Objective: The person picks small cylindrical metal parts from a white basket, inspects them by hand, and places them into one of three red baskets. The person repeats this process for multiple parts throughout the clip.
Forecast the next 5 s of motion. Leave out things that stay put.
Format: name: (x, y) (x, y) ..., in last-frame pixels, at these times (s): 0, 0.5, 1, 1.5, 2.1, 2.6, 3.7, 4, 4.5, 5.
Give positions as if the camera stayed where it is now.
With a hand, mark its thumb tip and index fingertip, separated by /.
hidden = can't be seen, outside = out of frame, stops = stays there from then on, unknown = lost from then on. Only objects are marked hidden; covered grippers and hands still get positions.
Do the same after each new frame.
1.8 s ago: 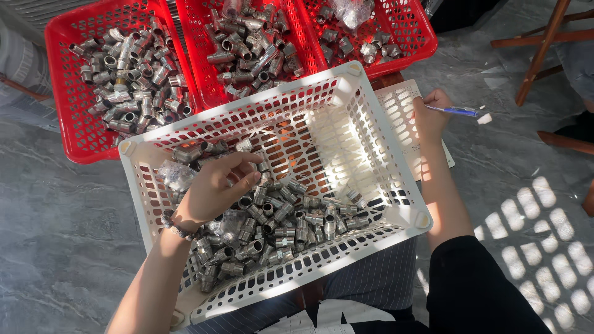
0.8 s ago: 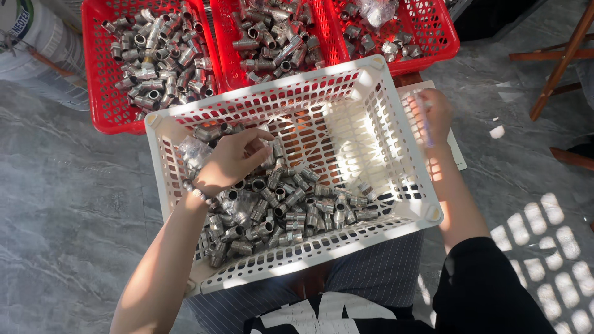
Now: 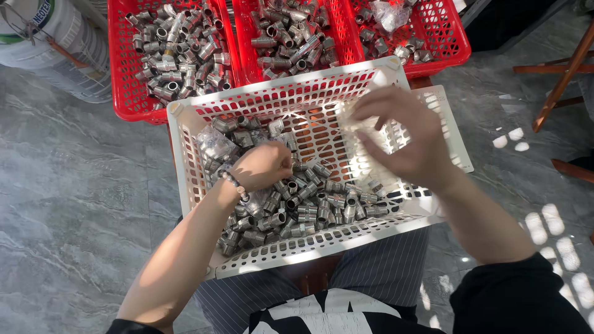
blue and white pen: hidden hidden (406, 126) (406, 126) (406, 126) (406, 126) hidden hidden (444, 122) (458, 109)
short threaded metal fitting: (293, 163) (305, 132) (305, 147) (299, 140) (301, 130) (302, 132) hidden hidden hidden hidden
left hand: (293, 171)/(287, 170) (299, 142)/(289, 138) (303, 150)/(304, 125) (302, 150)/(293, 127) (296, 142)/(290, 122) (296, 143)/(293, 133) (287, 161)/(292, 148) (287, 160)/(289, 147) (286, 163)/(289, 152) (285, 165)/(288, 153)
right hand: (357, 125)/(357, 114) (313, 141)/(311, 118) (307, 155)/(303, 137) (308, 145)/(308, 128) (314, 137)/(313, 122) (315, 138)/(316, 126) (409, 123)/(410, 112) (407, 139)/(414, 122) (440, 137)/(443, 116) (458, 97)/(447, 96)

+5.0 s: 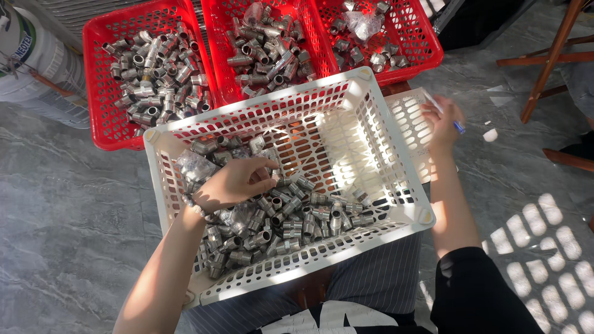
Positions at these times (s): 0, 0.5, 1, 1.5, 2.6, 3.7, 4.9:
blue and white pen: (444, 111) (451, 125) (452, 125) (451, 124) hidden (396, 127) (396, 127)
threaded metal elbow fitting: hidden hidden hidden hidden (276, 177) (282, 148) (284, 152)
left hand: (274, 181)/(277, 169) (275, 186)/(282, 174) (275, 188)/(281, 176) (277, 188)/(281, 177) (269, 180)/(272, 169) (271, 159)/(272, 151) (277, 163)/(265, 144)
right hand: (443, 100)/(432, 100) (422, 104)/(426, 109) (419, 109)/(424, 115) (420, 109)/(427, 117) (411, 110)/(407, 100) (301, 146)/(300, 131) (299, 150)/(291, 135)

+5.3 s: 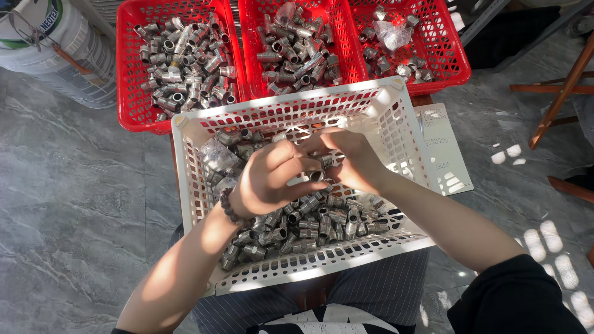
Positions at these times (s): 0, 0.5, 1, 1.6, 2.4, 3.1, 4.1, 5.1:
blue and white pen: (425, 141) (425, 141) hidden hidden hidden hidden (482, 130) (483, 149)
threaded metal elbow fitting: (318, 168) (314, 164) (308, 153) (307, 146) (333, 163) hidden hidden hidden
left hand: (323, 182)/(314, 166) (300, 163)/(290, 139) (296, 161)/(292, 138) (293, 152)/(288, 157) (299, 159)/(300, 144) (294, 170)/(298, 160) stops
right hand: (311, 164)/(309, 146) (319, 174)/(322, 159) (317, 165)/(320, 148) (323, 140)/(335, 155) (329, 152)/(341, 151) (422, 95)/(424, 95) (475, 116)/(489, 116) (457, 127)/(465, 133)

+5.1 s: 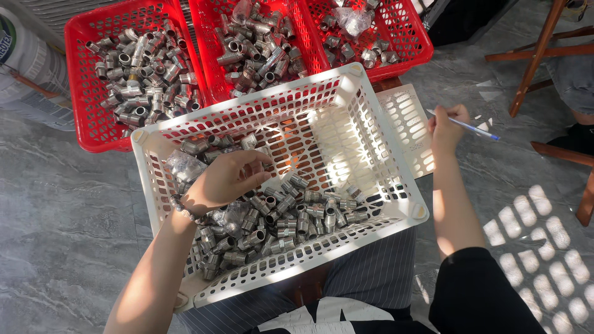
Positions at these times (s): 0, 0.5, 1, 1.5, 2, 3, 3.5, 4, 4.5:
blue and white pen: (463, 124) (460, 127) (458, 126) (399, 132) hidden hidden (364, 139) stops
straight threaded metal fitting: hidden hidden hidden hidden (267, 166) (263, 142) (261, 155) (266, 146) (268, 158)
left hand: (268, 173)/(271, 161) (269, 174)/(272, 164) (268, 175)/(271, 165) (268, 169)/(270, 160) (269, 171)/(271, 161) (260, 161)/(260, 139) (263, 164)/(256, 143) (255, 165)/(253, 140) (260, 170)/(266, 144)
right hand: (435, 105)/(444, 110) (430, 117)/(435, 119) (429, 118)/(433, 121) (400, 118)/(396, 111) (313, 158)/(297, 154) (279, 148)/(280, 141) (267, 167)/(267, 147) (279, 153)/(276, 135) (269, 170)/(267, 152)

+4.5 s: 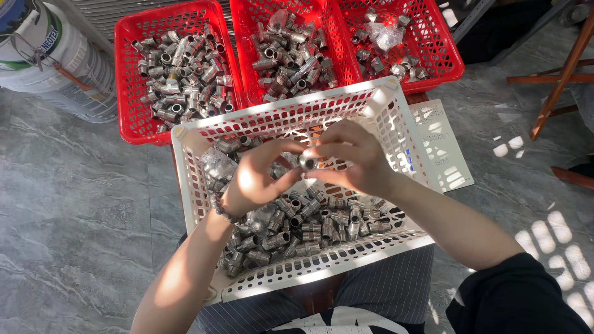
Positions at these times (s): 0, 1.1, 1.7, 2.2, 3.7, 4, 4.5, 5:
blue and white pen: (406, 148) (406, 148) hidden hidden (442, 130) (462, 112) (472, 131) (467, 129)
straight threaded metal fitting: (308, 161) (302, 144) (318, 141) hidden hidden hidden hidden hidden
left hand: (299, 171)/(307, 147) (299, 155)/(292, 139) (305, 189)/(304, 179) (302, 198)/(300, 188) (295, 198)/(293, 188) stops
right hand: (307, 171)/(309, 154) (311, 147)/(308, 135) (316, 127)/(314, 139) (307, 85)/(305, 83) (428, 148)/(424, 138) (476, 102)/(464, 103) (438, 112)/(445, 119) (437, 115)/(441, 121)

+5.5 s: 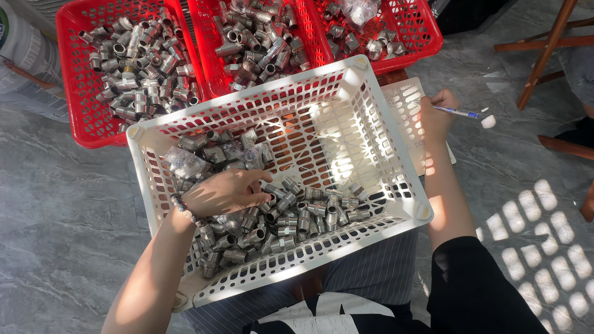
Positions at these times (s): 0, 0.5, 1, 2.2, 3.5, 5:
blue and white pen: (454, 111) (403, 114) (384, 143) stops
metal elbow fitting with hex end: hidden hidden (259, 181) (277, 161) (285, 175) (286, 168)
left hand: (270, 196)/(272, 185) (268, 183)/(268, 171) (259, 188)/(261, 188) (273, 177)/(267, 133) (277, 176)/(280, 158) (272, 180)/(280, 184)
right hand: (427, 98)/(431, 103) (402, 99)/(399, 94) (376, 95)/(376, 86) (283, 172)/(282, 147) (283, 184)/(285, 165) (297, 169)/(300, 178)

